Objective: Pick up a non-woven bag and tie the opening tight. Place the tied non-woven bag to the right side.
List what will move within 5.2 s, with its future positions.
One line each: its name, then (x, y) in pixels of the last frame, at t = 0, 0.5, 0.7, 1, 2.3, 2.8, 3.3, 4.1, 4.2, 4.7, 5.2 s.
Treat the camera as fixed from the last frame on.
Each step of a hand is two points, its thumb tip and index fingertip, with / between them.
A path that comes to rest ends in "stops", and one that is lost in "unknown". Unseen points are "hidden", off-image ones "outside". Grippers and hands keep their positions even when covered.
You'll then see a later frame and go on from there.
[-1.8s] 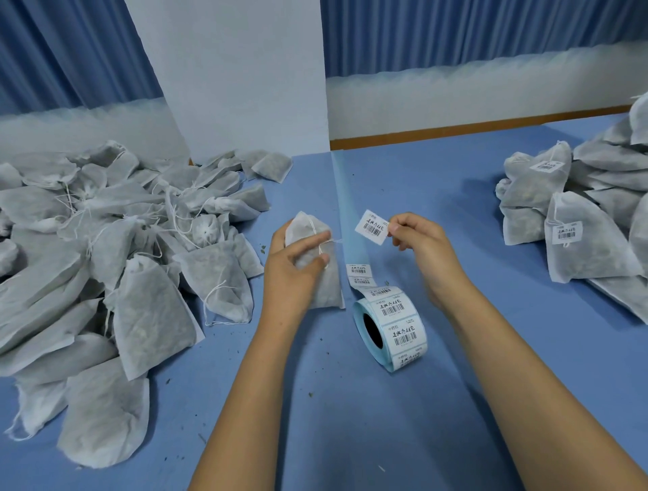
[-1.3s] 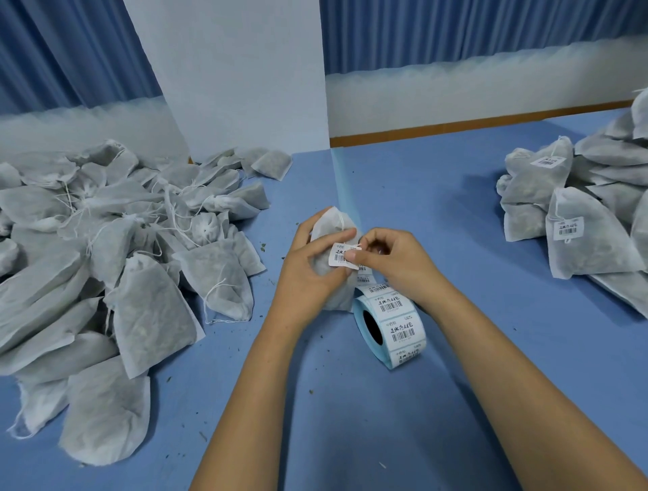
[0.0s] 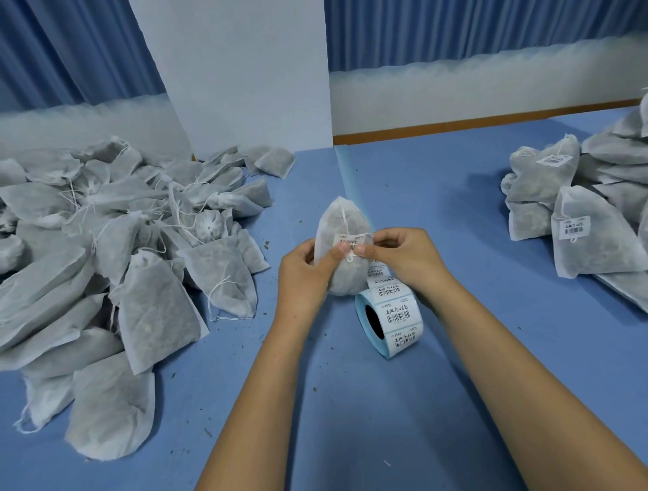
white non-woven drawstring bag: (343, 248) (396, 208) (436, 197) (587, 179) (491, 236) stops
white non-woven drawstring bag: (221, 276) (221, 276) (221, 276) (221, 276) (250, 230) (361, 227) (329, 248) (344, 268) (342, 265) (333, 268) (335, 277)
white barcode sticker: (352, 243) (402, 198) (441, 189) (591, 182) hidden hidden hidden hidden hidden hidden hidden
left hand: (344, 243)/(342, 253) (359, 227)/(362, 214) (395, 208)/(395, 192) (456, 211)/(455, 198) (272, 257)/(272, 232) (343, 253)/(351, 220) (319, 240)/(330, 260) (357, 253)/(363, 247) (364, 254)/(364, 250) (344, 244)/(353, 248) (332, 238)/(338, 247)
right hand: (353, 250)/(359, 245) (400, 218)/(401, 224) (434, 208)/(428, 211) (545, 199)/(552, 192) (385, 234)/(377, 241) (375, 230)/(372, 240) (365, 249)/(366, 229) (356, 246)/(358, 245) (361, 236)/(364, 235) (399, 202)/(398, 204) (359, 239)/(355, 238)

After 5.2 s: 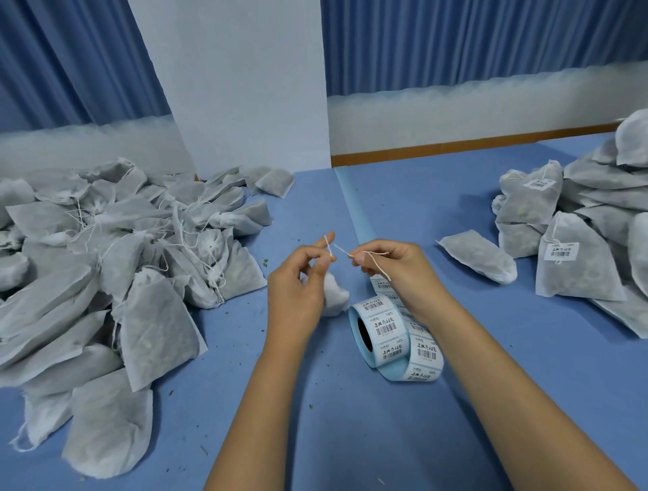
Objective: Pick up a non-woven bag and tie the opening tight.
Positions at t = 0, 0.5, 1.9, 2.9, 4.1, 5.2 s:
white non-woven drawstring bag: (331, 295) (339, 306) (338, 310) (328, 317) (315, 293) (343, 249)
white barcode sticker: (381, 276) (381, 276) (381, 276) (381, 276) hidden (371, 259)
left hand: (328, 258)/(334, 266) (352, 275)/(359, 275) (338, 264)/(344, 267) (328, 272)/(341, 242) (298, 256)/(280, 286) (351, 257)/(361, 249)
right hand: (354, 258)/(350, 257) (352, 259)/(346, 259) (345, 268)/(351, 268) (374, 249)/(374, 255) (325, 292)/(324, 294) (378, 267)/(374, 264)

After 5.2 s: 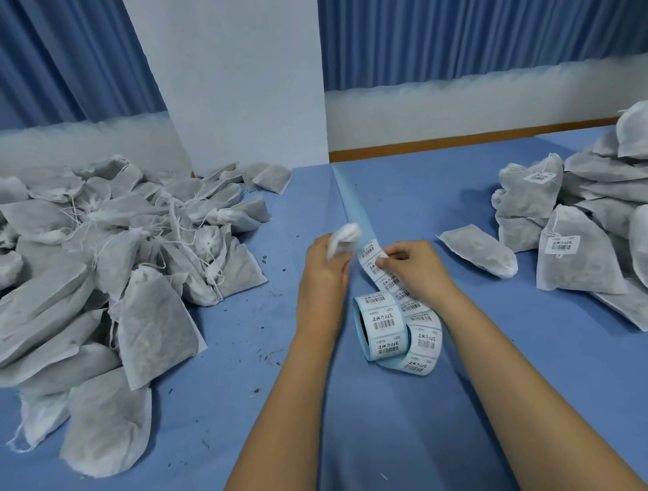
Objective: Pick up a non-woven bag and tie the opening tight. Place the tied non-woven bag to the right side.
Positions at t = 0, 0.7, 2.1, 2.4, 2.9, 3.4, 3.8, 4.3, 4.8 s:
white non-woven drawstring bag: (342, 245) (351, 245) (332, 255) (343, 253) (351, 256) (346, 261) (347, 257) (463, 213) (463, 213)
white non-woven drawstring bag: (240, 269) (240, 269) (240, 269) (240, 269) (240, 269) (240, 269) (240, 269) (240, 269) (255, 264)
white barcode sticker: (371, 254) (369, 272) (353, 247) (353, 252) (359, 255) (352, 251) (350, 249) (474, 206) (474, 206)
left hand: (351, 253)/(361, 245) (352, 258)/(358, 257) (336, 257)/(343, 242) (352, 258)/(354, 233) (352, 256)/(359, 240) (349, 257)/(348, 228) (348, 251)/(348, 221) (296, 262)/(293, 240) (251, 284)/(250, 272)
right hand: (378, 263)/(374, 259) (371, 266)/(364, 266) (356, 246)/(363, 256) (353, 251)/(356, 259) (346, 255)/(374, 279) (358, 251)/(364, 252) (356, 270)/(359, 261) (449, 249)/(459, 241) (404, 253)/(403, 252)

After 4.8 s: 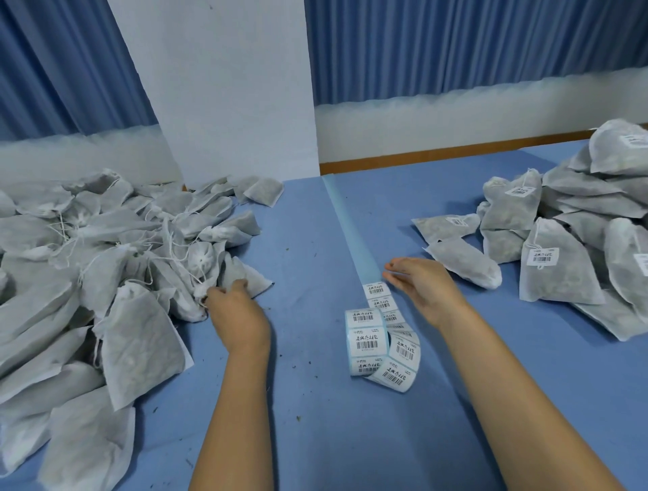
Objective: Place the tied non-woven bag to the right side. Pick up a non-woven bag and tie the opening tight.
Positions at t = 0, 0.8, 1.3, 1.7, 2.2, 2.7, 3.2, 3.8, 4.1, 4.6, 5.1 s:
white non-woven drawstring bag: (243, 278) (364, 251) (330, 274) (333, 275) (322, 288) (320, 301) (331, 301) (322, 296) (325, 294) (326, 302) (326, 306)
left hand: (240, 298)/(239, 285) (331, 274)/(340, 274) (316, 256)/(327, 249) (326, 281)/(347, 251) (338, 269)/(349, 277) (322, 255)/(332, 248) (348, 278)/(351, 280) (337, 265)/(343, 267) (336, 267)/(341, 272) (337, 268)/(342, 283) (337, 266)/(348, 277)
right hand: (390, 266)/(389, 265) (362, 248)/(348, 250) (331, 284)/(332, 262) (344, 266)/(343, 259) (356, 261)/(352, 261) (355, 269)/(353, 272) (353, 267)/(351, 272) (341, 271)/(343, 275) (343, 264)/(347, 270) (344, 268)/(348, 269) (342, 269)/(345, 268)

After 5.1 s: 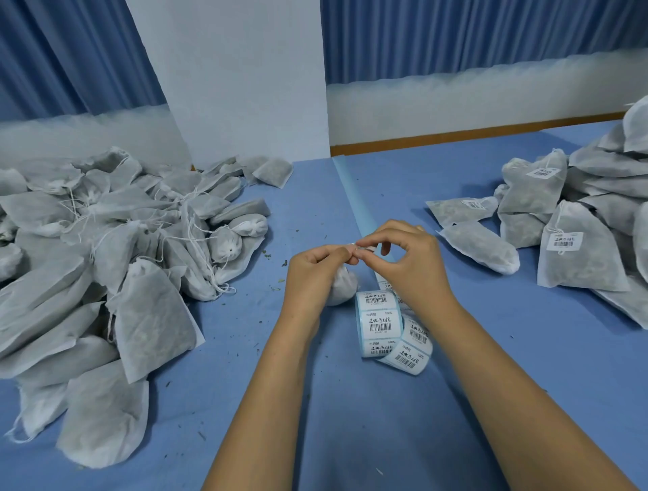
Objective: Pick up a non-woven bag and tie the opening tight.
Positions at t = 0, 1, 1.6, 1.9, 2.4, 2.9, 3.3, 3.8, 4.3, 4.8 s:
white non-woven drawstring bag: (341, 284) (343, 295) (324, 270) (326, 270) (325, 257) (326, 254) (349, 245) (343, 253) (292, 231) (329, 240)
white barcode sticker: (386, 272) (386, 272) (386, 272) (386, 272) (386, 272) (378, 271) (375, 277) (366, 278) (326, 238) (355, 255)
left hand: (350, 246)/(361, 258) (345, 255)/(364, 247) (302, 228)/(314, 241) (294, 230)/(315, 222) (325, 250)/(291, 201) (318, 257)/(338, 256) (367, 266)/(364, 261) (361, 264)/(365, 265) (312, 234)/(309, 229) (349, 251)/(342, 237)
right hand: (355, 249)/(358, 249) (392, 227)/(388, 231) (370, 228)/(367, 232) (339, 258)/(339, 256) (376, 252)/(372, 250) (389, 284)/(394, 279) (375, 264)/(372, 264) (366, 268)/(362, 264) (375, 234)/(378, 247) (363, 241)/(361, 260)

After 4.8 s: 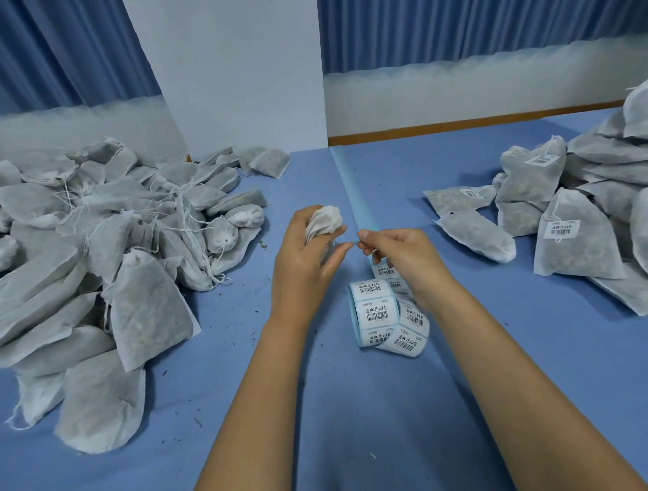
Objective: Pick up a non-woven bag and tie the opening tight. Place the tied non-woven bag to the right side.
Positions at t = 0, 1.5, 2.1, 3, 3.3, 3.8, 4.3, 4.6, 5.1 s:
white non-woven drawstring bag: (477, 235) (477, 235) (477, 235) (477, 235) (477, 235) (477, 235) (497, 216) (492, 203) (515, 192)
white non-woven drawstring bag: (324, 229) (336, 256) (337, 245) (542, 214) outside hidden hidden hidden hidden
white barcode sticker: (349, 244) (343, 239) (343, 237) (566, 207) outside hidden hidden hidden hidden
white non-woven bag with barcode label: (577, 238) (577, 238) (577, 238) (577, 238) (577, 238) (581, 208) (605, 190) (612, 198) (612, 198)
left hand: (344, 239)/(337, 225) (343, 241)/(347, 208) (328, 230)/(325, 225) (541, 193)/(528, 204) outside/(592, 105) (538, 229)/(539, 207) (549, 247)/(531, 217) (533, 229)/(531, 216) (481, 197)/(509, 197)
right hand: (357, 229)/(356, 249) (339, 240)/(359, 239) (347, 236)/(352, 235) (543, 229)/(539, 236) outside/(639, 128) (520, 252)/(527, 216) (560, 221)/(568, 193) (547, 221)/(530, 204) (481, 220)/(477, 226)

